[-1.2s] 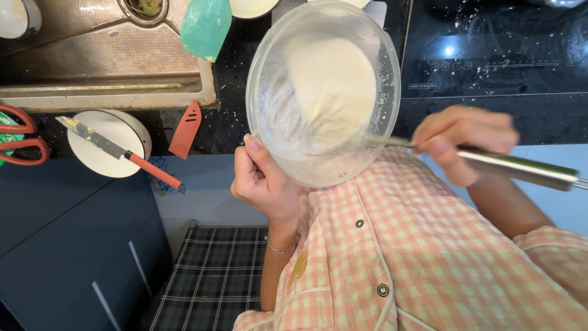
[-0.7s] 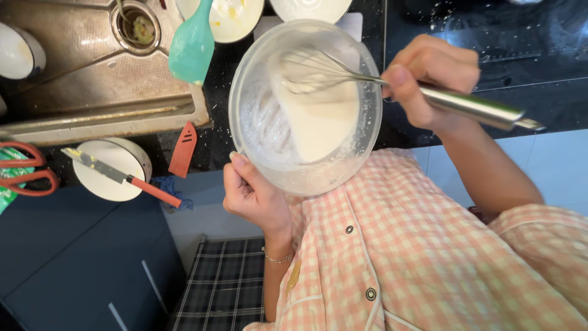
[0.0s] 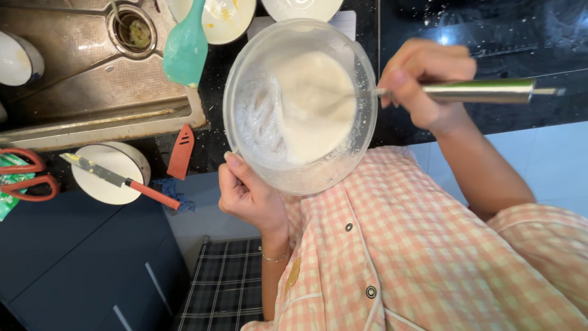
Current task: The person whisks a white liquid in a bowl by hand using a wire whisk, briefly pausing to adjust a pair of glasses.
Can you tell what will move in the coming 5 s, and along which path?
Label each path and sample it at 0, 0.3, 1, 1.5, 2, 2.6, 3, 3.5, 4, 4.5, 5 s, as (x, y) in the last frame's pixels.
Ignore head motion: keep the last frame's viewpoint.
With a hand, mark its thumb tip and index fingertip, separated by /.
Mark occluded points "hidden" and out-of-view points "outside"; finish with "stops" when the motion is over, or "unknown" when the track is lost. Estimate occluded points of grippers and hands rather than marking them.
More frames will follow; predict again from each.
steel wire whisk: (382, 92) (383, 97) (403, 79) (415, 68) (405, 85) (401, 92) (404, 71) (404, 88) (416, 103) (421, 94) (418, 91)
left hand: (232, 156)/(254, 173) (236, 154)/(254, 176) (234, 157)/(254, 179) (229, 157)/(250, 179) (228, 157)/(250, 175) (233, 155)/(254, 174) (238, 154)/(256, 179) (238, 154)/(256, 179) (238, 152)/(256, 178) (246, 150)/(260, 175) (244, 151)/(258, 175)
right hand: (396, 73)/(404, 93) (397, 75)/(407, 95) (418, 52)/(427, 72) (463, 16)/(452, 51) (440, 86)/(440, 87) (420, 58)/(436, 84) (426, 47)/(437, 74) (424, 57)/(444, 84) (438, 64)/(445, 83) (448, 53)/(465, 74) (438, 51)/(454, 69)

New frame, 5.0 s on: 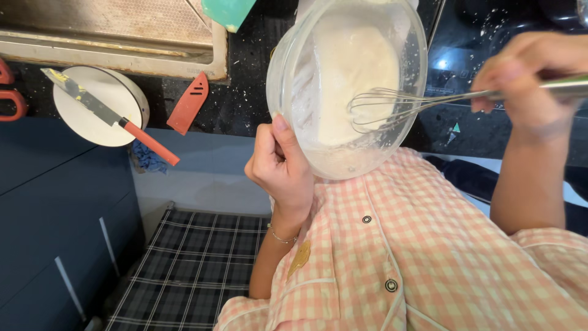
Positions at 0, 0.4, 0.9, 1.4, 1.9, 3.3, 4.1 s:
clear plastic mixing bowl: (347, 86) (349, 84) (350, 81) (351, 80) (347, 80) (342, 74) (341, 74)
steel wire whisk: (467, 96) (459, 86) (454, 103) (454, 106) (455, 86) (463, 86) (464, 87)
left hand: (277, 117)/(284, 147) (279, 117)/(287, 146) (273, 116)/(283, 150) (274, 114)/(281, 149) (268, 116)/(278, 147) (257, 116)/(278, 126) (250, 105)/(272, 118)
right hand: (506, 58)/(510, 82) (503, 57)/(508, 88) (481, 74)/(485, 99) (472, 80)/(478, 105) (486, 66)/(471, 87) (503, 60)/(481, 84) (502, 61)/(481, 86)

